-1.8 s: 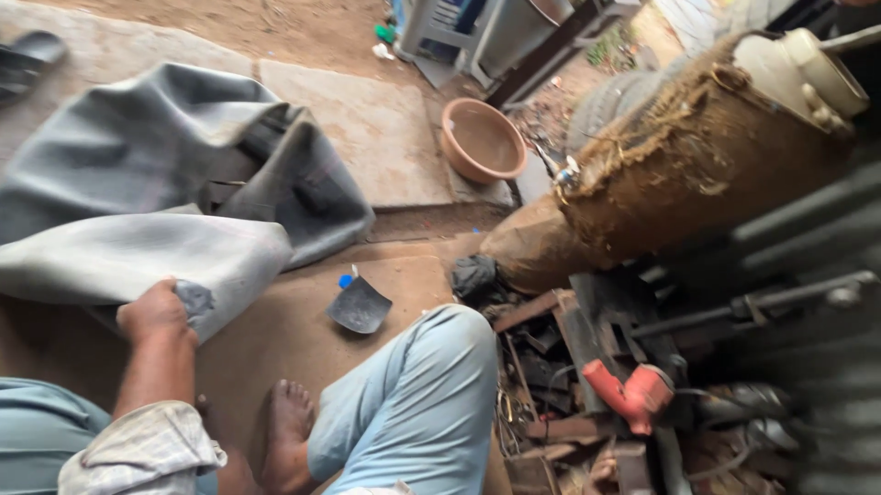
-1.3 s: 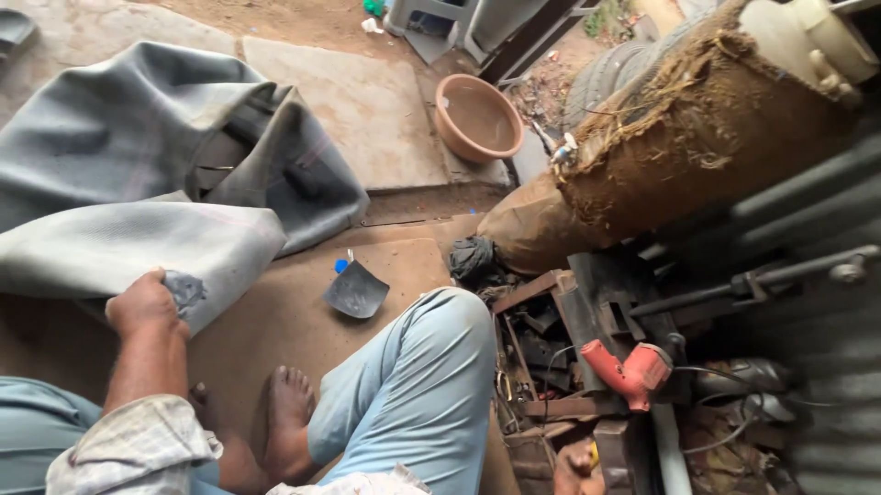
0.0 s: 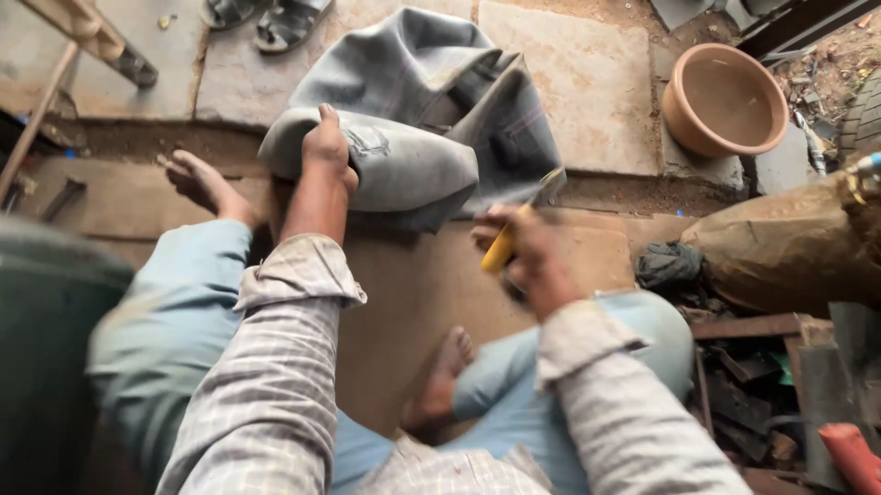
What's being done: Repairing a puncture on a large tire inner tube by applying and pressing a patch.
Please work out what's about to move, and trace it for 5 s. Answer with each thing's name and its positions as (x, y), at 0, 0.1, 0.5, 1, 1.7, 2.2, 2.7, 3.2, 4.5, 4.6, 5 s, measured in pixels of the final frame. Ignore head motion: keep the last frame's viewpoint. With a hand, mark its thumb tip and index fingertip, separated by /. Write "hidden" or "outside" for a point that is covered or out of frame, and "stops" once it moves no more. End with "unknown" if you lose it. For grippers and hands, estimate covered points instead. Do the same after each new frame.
large grey rubber inner tube: (413, 124) (420, 114) (416, 55) (496, 100) (469, 133) (477, 120) (455, 120) (453, 130) stops
yellow-handled patch roller: (515, 231) (497, 244) (467, 197) (467, 198) (468, 198) (460, 163) (469, 143) (434, 193) (421, 206) (426, 227) (436, 231)
left hand: (322, 105)/(347, 124) (324, 87)/(347, 108) (247, 21)/(289, 20) (242, 106)/(278, 104) (395, 166)/(385, 170) (361, 171)/(323, 179) (425, 214)/(391, 185) (428, 220)/(392, 184) (420, 229)/(392, 196) (419, 226)/(391, 193) (407, 218)/(394, 197)
right hand: (498, 212)/(498, 211) (478, 226)/(481, 225) (447, 187)/(449, 186) outside (458, 213)/(470, 205) (447, 176)/(462, 163) (453, 153)/(469, 145) (417, 203)/(438, 198) (411, 210)/(428, 215) (415, 219)/(433, 223) (429, 241)/(438, 233)

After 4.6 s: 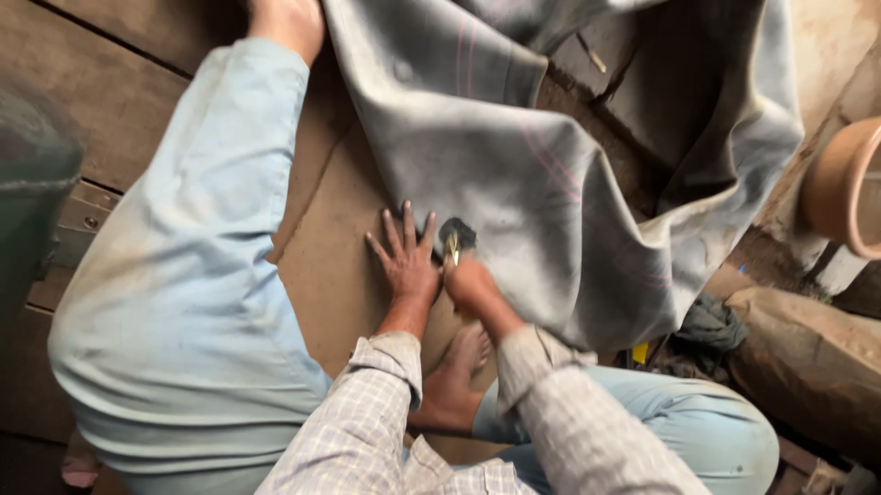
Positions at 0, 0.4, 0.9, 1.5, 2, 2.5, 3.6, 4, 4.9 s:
left hand: (450, 262)/(433, 210) (441, 249)/(435, 216) (441, 252)/(434, 220) (444, 257)/(439, 223) (446, 257)/(443, 221) (441, 260)/(437, 225) (425, 321)/(433, 278) (425, 299)/(438, 273) (426, 306)/(448, 261)
right hand: (447, 249)/(463, 256) (448, 272)/(460, 262) (449, 257)/(456, 271) (450, 251)/(452, 263) (455, 252)/(448, 270) (458, 256)/(455, 273) (447, 269)/(446, 273) (452, 277)/(453, 279) (454, 271)/(456, 279)

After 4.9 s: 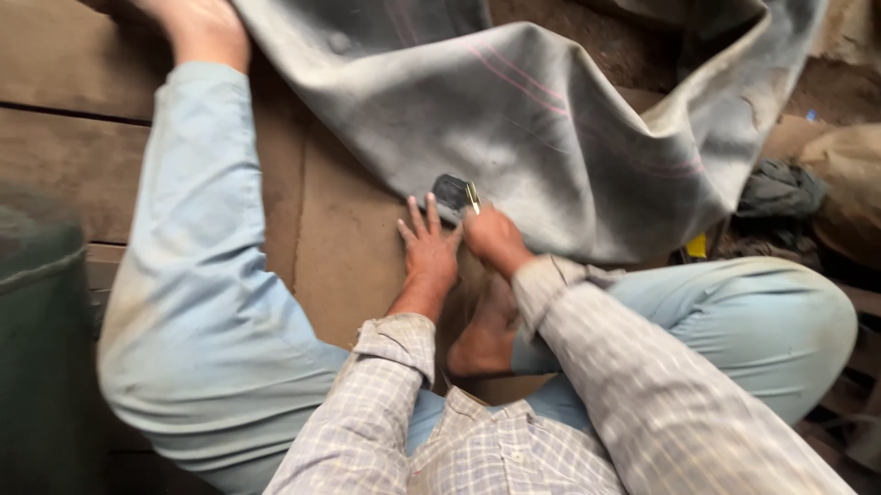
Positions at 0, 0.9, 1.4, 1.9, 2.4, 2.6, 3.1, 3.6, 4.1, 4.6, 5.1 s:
yellow-handled patch roller: (475, 206) (482, 199) (467, 201) (458, 191) (452, 187) (469, 204) (470, 207) (470, 210) (466, 213) (466, 217) (464, 210)
left hand: (455, 267)/(463, 216) (448, 248)/(461, 218) (444, 249)/(454, 217) (439, 250)/(441, 206) stops
right hand: (472, 224)/(479, 231) (486, 203)/(494, 201) (472, 205)/(482, 204) (464, 204)/(474, 200) (459, 197)/(470, 195) (476, 208)/(483, 206) (473, 209)/(482, 216) (471, 216)/(482, 214) stops

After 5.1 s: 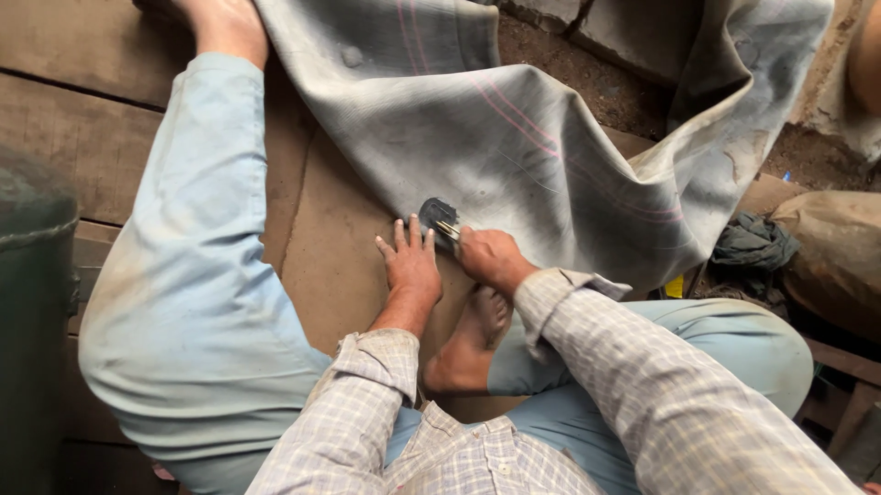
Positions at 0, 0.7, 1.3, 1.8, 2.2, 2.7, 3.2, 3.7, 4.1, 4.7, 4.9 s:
left hand: (428, 274)/(428, 229) (423, 269)/(431, 234) (423, 276)/(430, 234) (424, 269)/(430, 233) (424, 274)/(431, 236) (431, 305)/(444, 242) (432, 270)/(442, 242) (433, 262)/(429, 235) (426, 265)/(432, 227) (433, 276)/(446, 239) (431, 277)/(444, 240)

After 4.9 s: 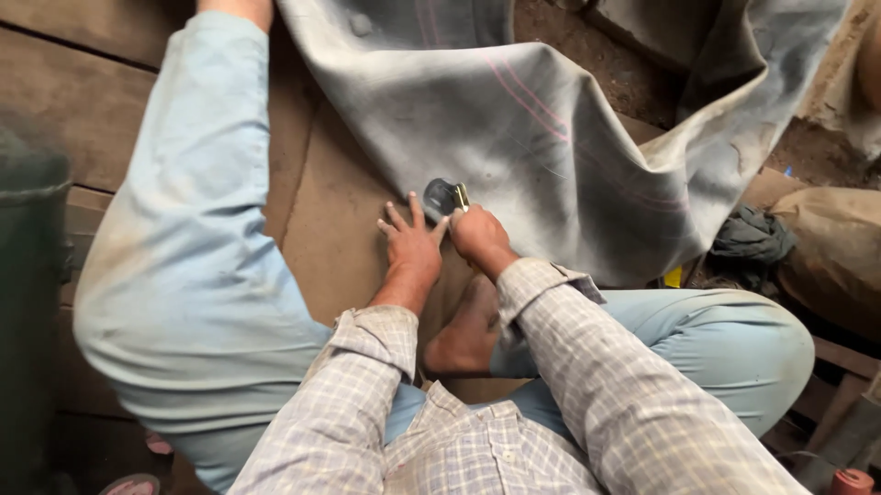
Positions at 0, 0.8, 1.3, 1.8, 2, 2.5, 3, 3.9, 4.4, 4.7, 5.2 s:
yellow-handled patch roller: (464, 206) (470, 229) (460, 254) (452, 243) (450, 254) (460, 258) (461, 237) (447, 243) (448, 240) (445, 247) (439, 241)
left hand: (430, 252)/(445, 215) (428, 228)/(429, 213) (433, 221)/(425, 196) (464, 237)/(450, 253) (475, 255)/(473, 269) (476, 259)/(474, 270) (474, 248)/(468, 262) (462, 245)/(460, 257) (462, 244)/(454, 258) (458, 247)/(452, 260) (454, 252)/(448, 265)
right hand: (456, 218)/(464, 228) (465, 223)/(478, 232) (455, 235)/(454, 254) (450, 239)/(444, 272) (450, 260)/(440, 283) (449, 258)/(449, 268) (443, 249)/(446, 264) (434, 247)/(437, 262) (431, 249)/(435, 257) (435, 246)/(435, 266) (426, 255)/(429, 264)

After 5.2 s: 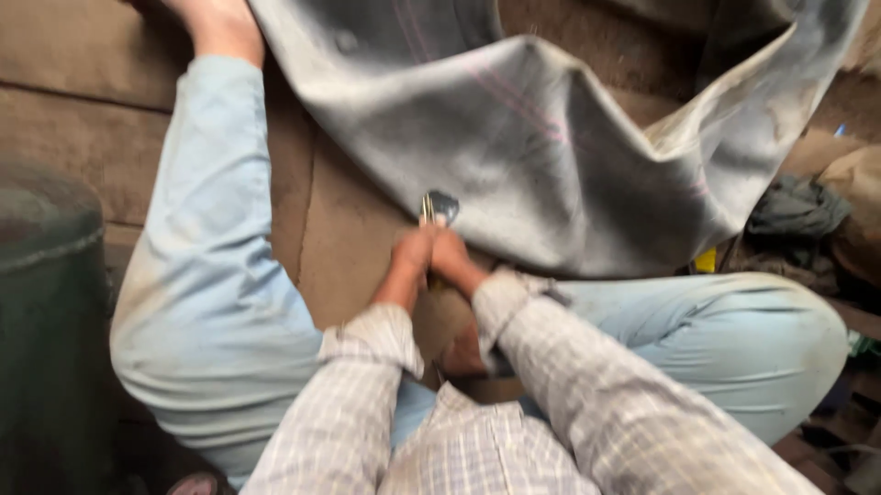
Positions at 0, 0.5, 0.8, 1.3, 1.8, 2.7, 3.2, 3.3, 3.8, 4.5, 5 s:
yellow-handled patch roller: (428, 217) (438, 217) (437, 205) (472, 215) (447, 196) (444, 198) (459, 209) (465, 212) (454, 201) (466, 222) (462, 226)
left hand: (439, 225)/(439, 240) (450, 219)/(439, 232) (444, 208)/(432, 224) (449, 222)/(405, 176) (454, 223)/(402, 174) (449, 225)/(398, 173) (449, 226)/(399, 173) (449, 226)/(398, 173) (450, 225)/(398, 172) (452, 228)/(398, 172) (445, 229)/(397, 172)
right hand: (419, 234)/(425, 242) (431, 219)/(426, 239) (435, 212)/(434, 235) (467, 215)/(486, 211) (448, 202)/(471, 203) (443, 208)/(467, 214) (459, 218)/(480, 218) (458, 213)/(482, 218) (458, 212)/(473, 208) (459, 223)/(483, 226) (455, 230)/(478, 231)

